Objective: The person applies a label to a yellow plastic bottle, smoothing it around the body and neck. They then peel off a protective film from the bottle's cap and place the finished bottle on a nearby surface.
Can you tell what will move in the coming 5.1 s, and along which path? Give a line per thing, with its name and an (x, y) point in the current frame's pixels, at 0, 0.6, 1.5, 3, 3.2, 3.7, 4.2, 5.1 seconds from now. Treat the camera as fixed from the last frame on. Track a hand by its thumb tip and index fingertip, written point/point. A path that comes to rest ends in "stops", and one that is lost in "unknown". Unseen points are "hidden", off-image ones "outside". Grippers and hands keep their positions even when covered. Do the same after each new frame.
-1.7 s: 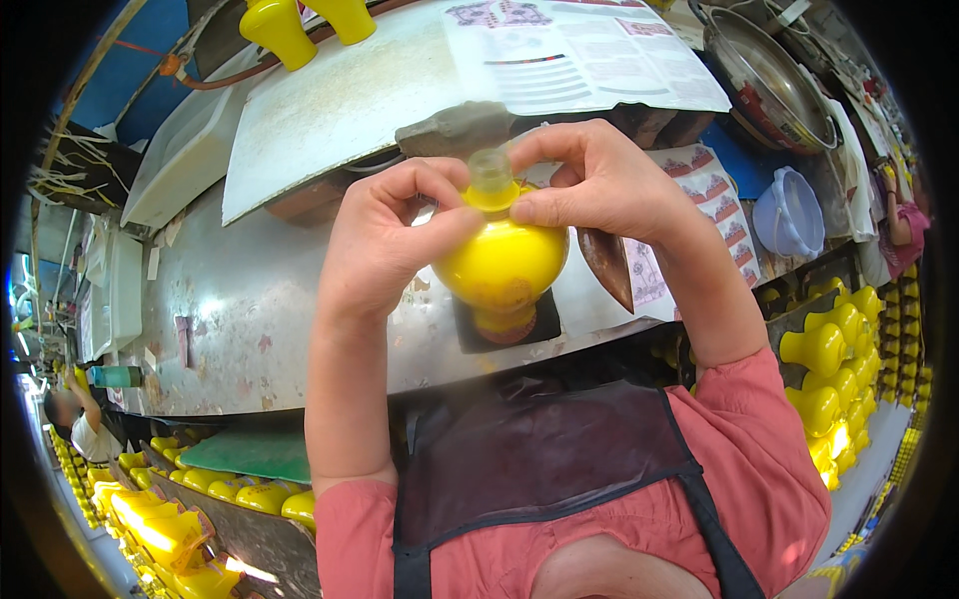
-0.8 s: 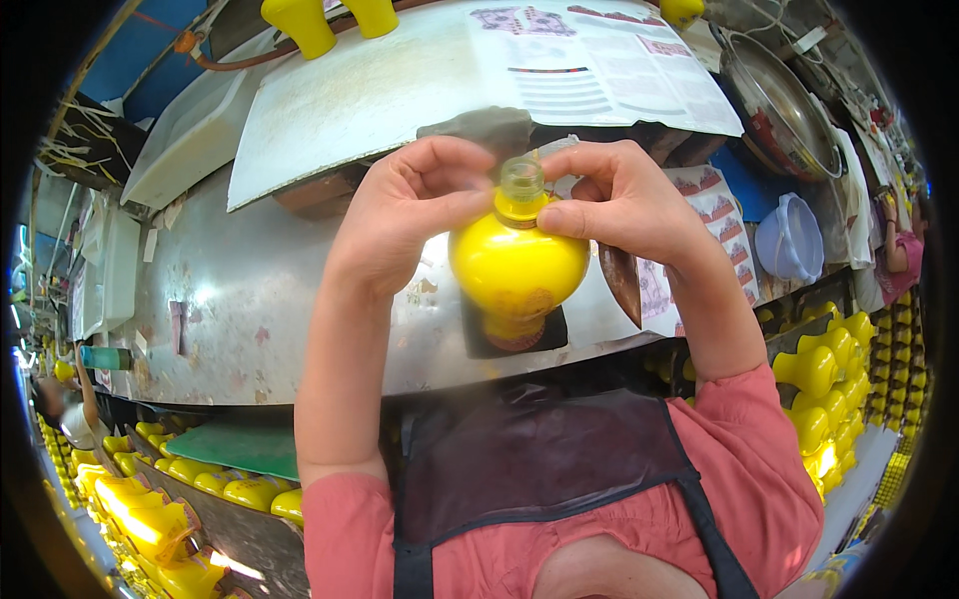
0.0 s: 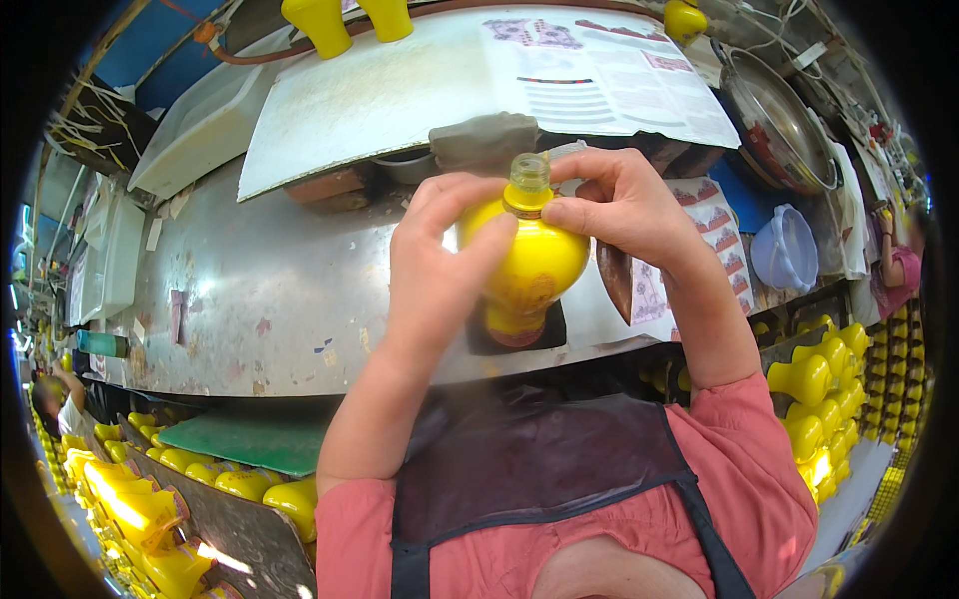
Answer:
yellow bottle with decals: (523, 255) (524, 252) (541, 291) (514, 267) (517, 263) (522, 261) (508, 239) (509, 234)
brown scraper: (614, 273) (608, 283) (609, 318) (589, 293) (591, 293) (595, 290) (585, 265) (582, 258)
left hand: (504, 224)/(498, 194) (503, 170)/(520, 158) (540, 245)/(517, 215) (495, 230)/(489, 177) (500, 224)/(487, 171) (511, 182)/(499, 168) (487, 196)/(488, 139) (497, 179)/(489, 140)
right hand: (544, 209)/(536, 186) (547, 207)/(562, 197) (560, 228)/(565, 213) (527, 212)/(517, 192) (531, 201)/(517, 189) (544, 198)/(527, 184) (531, 181)/(518, 165) (525, 174)/(514, 161)

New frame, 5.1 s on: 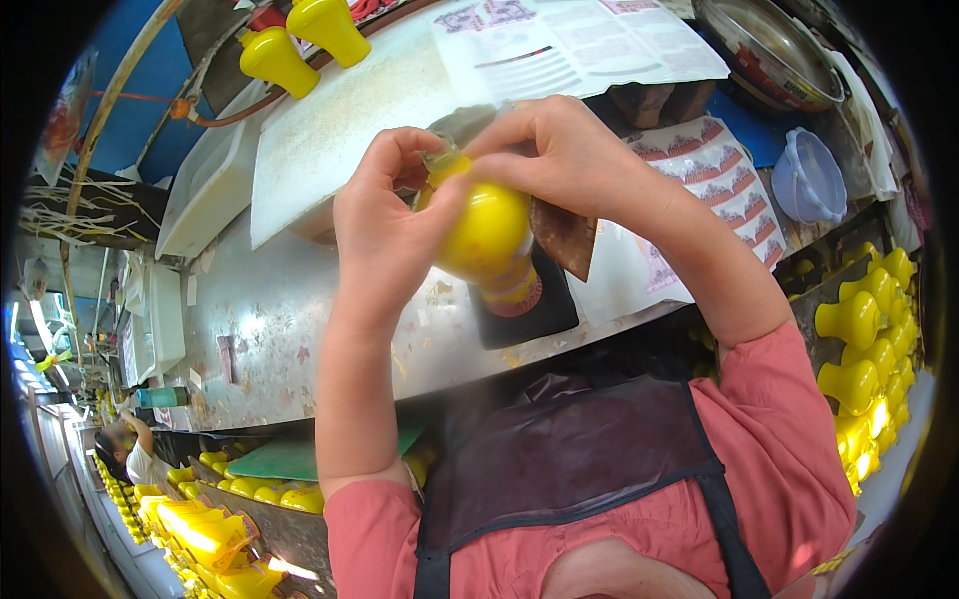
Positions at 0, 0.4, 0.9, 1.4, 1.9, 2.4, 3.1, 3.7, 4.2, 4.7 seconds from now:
yellow bottle with decals: (482, 232) (481, 231) (478, 233) (479, 231) (482, 233) (478, 230) (481, 238) (486, 268) (489, 270) (482, 263)
brown scraper: (565, 240) (567, 239) (553, 251) (553, 252) (565, 250) (562, 271) (571, 323) (579, 353) (578, 324) (564, 327)
left hand: (456, 182)/(439, 146) (443, 194)/(440, 143) (447, 188)/(445, 136) (452, 187)/(446, 139) (452, 188)/(449, 139) (432, 178)/(450, 141) (452, 177)/(456, 168) (469, 209)/(456, 202) (452, 227)/(453, 185) (456, 199)/(444, 178)
right hand: (482, 169)/(474, 157) (485, 168)/(479, 152) (477, 169)/(485, 156) (479, 171)/(491, 158) (481, 174)/(490, 159) (508, 175)/(479, 162) (519, 260)/(490, 240) (523, 264)/(493, 249) (520, 232)/(506, 204) (506, 232)/(499, 206)

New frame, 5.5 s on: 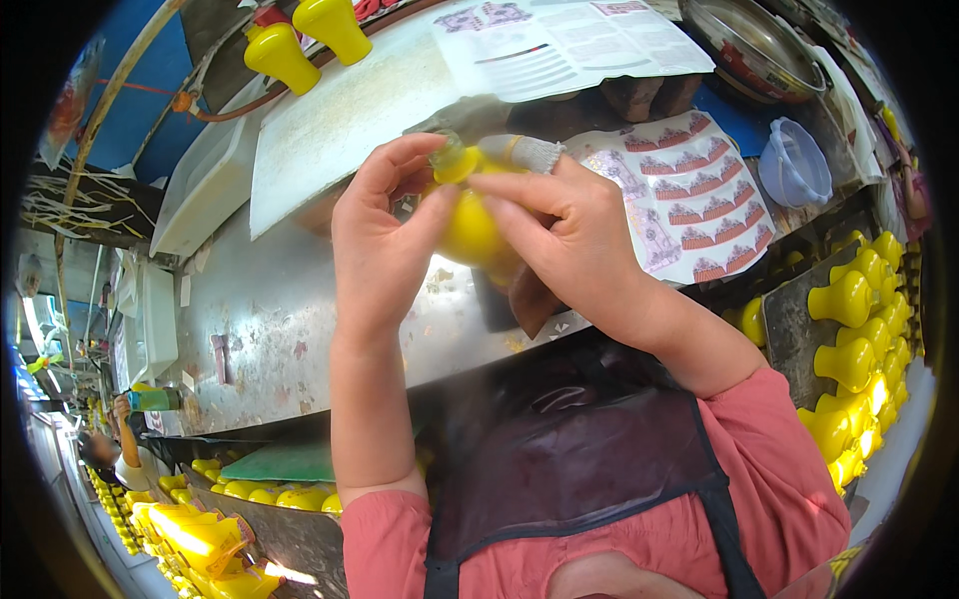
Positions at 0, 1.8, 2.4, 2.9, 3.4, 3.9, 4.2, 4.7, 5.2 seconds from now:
yellow bottle with decals: (474, 225) (478, 225) (486, 223) (485, 225) (482, 226) (491, 219) stops
brown scraper: (532, 302) (534, 308) (538, 311) (541, 297) (538, 290) (567, 277) (562, 280) (566, 273) (567, 240)
right hand: (498, 205)/(481, 179) (504, 213)/(487, 188) (503, 219)/(489, 177) (498, 201)/(501, 182) (496, 180)/(509, 183) (519, 169)/(502, 151) (516, 176)/(498, 155) (507, 169)/(494, 150) (477, 167)/(495, 145)

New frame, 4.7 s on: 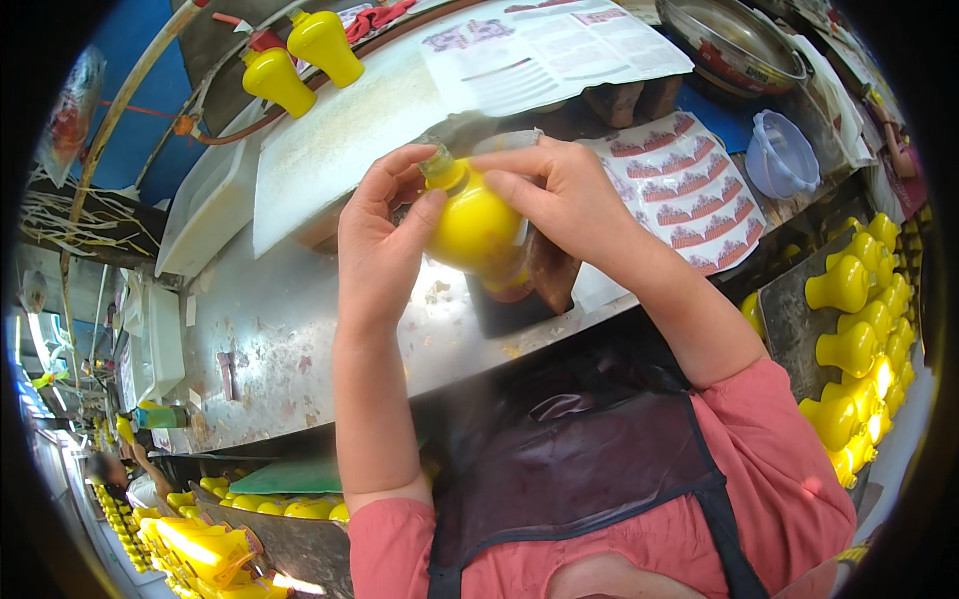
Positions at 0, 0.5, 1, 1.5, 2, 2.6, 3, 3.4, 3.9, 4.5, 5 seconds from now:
yellow bottle with decals: (478, 225) (477, 230) (472, 219) (482, 241) (466, 253) (392, 329) (400, 320) (397, 323) (389, 329) (392, 328) (398, 327)
brown scraper: (553, 276) (552, 244) (550, 239) (568, 285) (560, 326) (506, 361) (476, 379) (474, 371) (468, 363) (477, 362) (469, 350)
left hand: (442, 194)/(428, 150) (448, 194)/(434, 151) (430, 172)/(429, 153) (458, 185)/(445, 177) (436, 217)/(422, 202) (370, 326)/(354, 313) (392, 304)/(377, 295) (389, 307)/(372, 298) (377, 312)/(363, 308) (387, 323)/(351, 289) (378, 325)/(360, 293)
right hand: (491, 180)/(479, 163) (463, 179)/(480, 159) (484, 158)/(473, 144) (513, 202)/(491, 181) (500, 254)/(476, 237) (427, 356)/(397, 360) (434, 326)/(411, 333) (437, 328)/(414, 329) (426, 322)/(402, 317) (411, 300)/(390, 289) (392, 312)/(380, 290)

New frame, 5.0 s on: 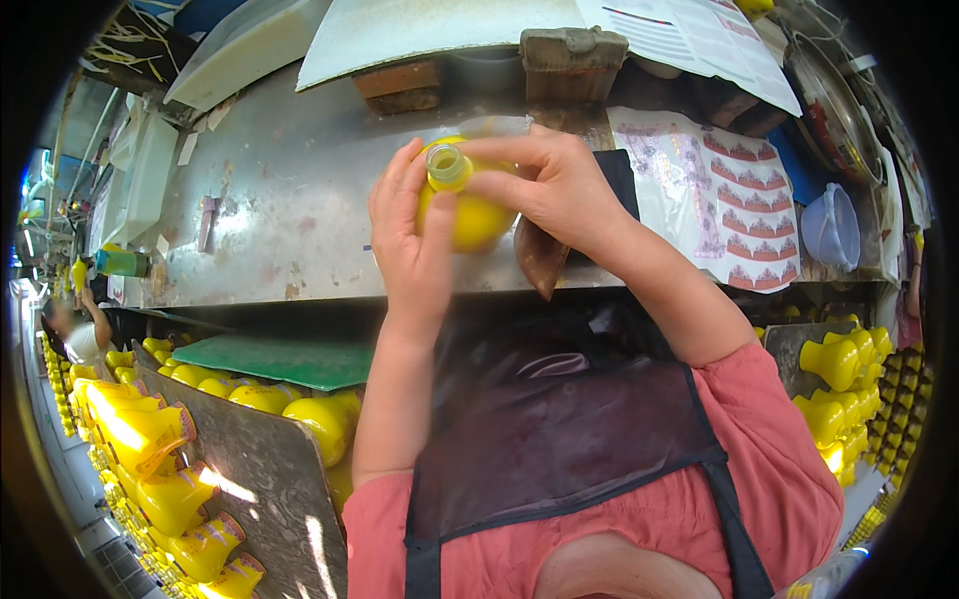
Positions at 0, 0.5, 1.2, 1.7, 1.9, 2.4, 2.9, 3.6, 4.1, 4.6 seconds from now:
yellow bottle with decals: (466, 204) (468, 204) (475, 200) (485, 195) (481, 194) (485, 192) (488, 198) (504, 184) (513, 207) (161, 406)
brown scraper: (541, 258) (540, 266) (560, 197) (572, 236) (541, 274) (558, 242) (575, 207) (610, 215) (629, 221) (642, 147)
left hand: (446, 192)/(432, 150) (453, 195)/(436, 150) (482, 194)/(427, 139) (494, 206)/(461, 152) (488, 204)/(459, 153) (465, 196)/(458, 152) (506, 212)/(447, 138) (500, 169)/(489, 104) (516, 188)/(479, 152) (119, 408)/(114, 401)
right hand: (472, 182)/(459, 156) (486, 181)/(470, 154) (426, 130)/(419, 137) (518, 140)/(498, 130) (537, 197)/(514, 177) (528, 223)/(486, 208) (478, 139)/(461, 137) (524, 195)/(491, 174) (573, 146)/(551, 123) (572, 51)/(545, 67)

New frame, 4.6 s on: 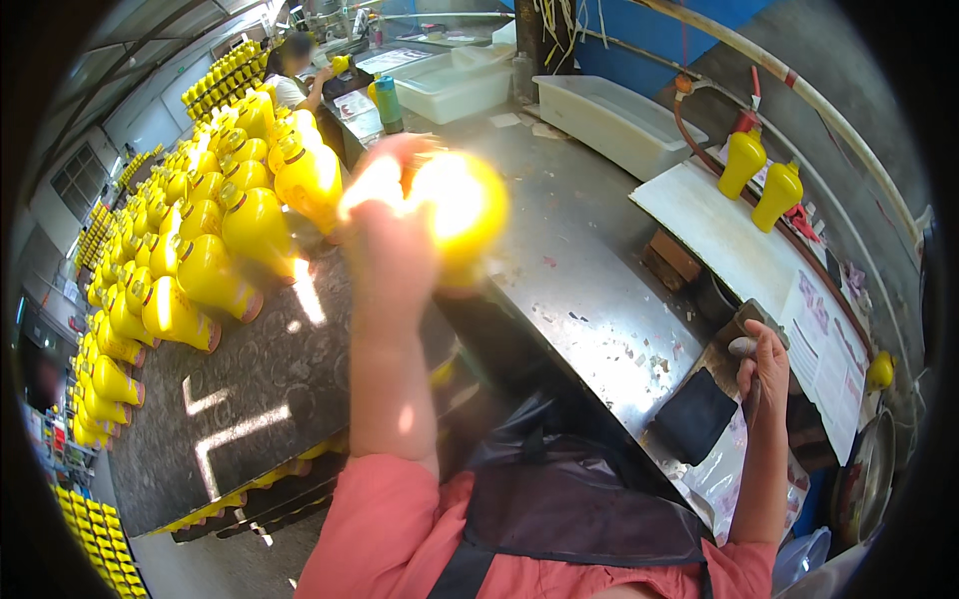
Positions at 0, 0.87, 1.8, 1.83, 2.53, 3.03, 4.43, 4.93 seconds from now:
yellow bottle with decals: (454, 210) (266, 236) hidden hidden hidden hidden hidden hidden
brown scraper: (751, 404) (699, 428) (796, 214) (796, 215) (807, 365) (709, 443) (691, 482) (785, 584)
plain yellow bottle: (778, 193) (778, 193) (776, 201) (777, 200) (746, 357) (716, 378) (709, 366) (702, 356)
left hand: (438, 165)/(424, 156) (293, 184)/(250, 173) (607, 319)/(619, 313) (608, 321)/(620, 315) (751, 377)/(751, 286) (728, 390)/(730, 341) (719, 385)/(719, 344) (713, 382)/(713, 327)
right hand: (766, 326)/(746, 323) (689, 355)/(666, 370) (789, 169)/(797, 171) (789, 171)/(798, 173) (805, 286)/(800, 291) (739, 388)/(762, 376) (715, 430)/(717, 419) (820, 559)/(814, 569)

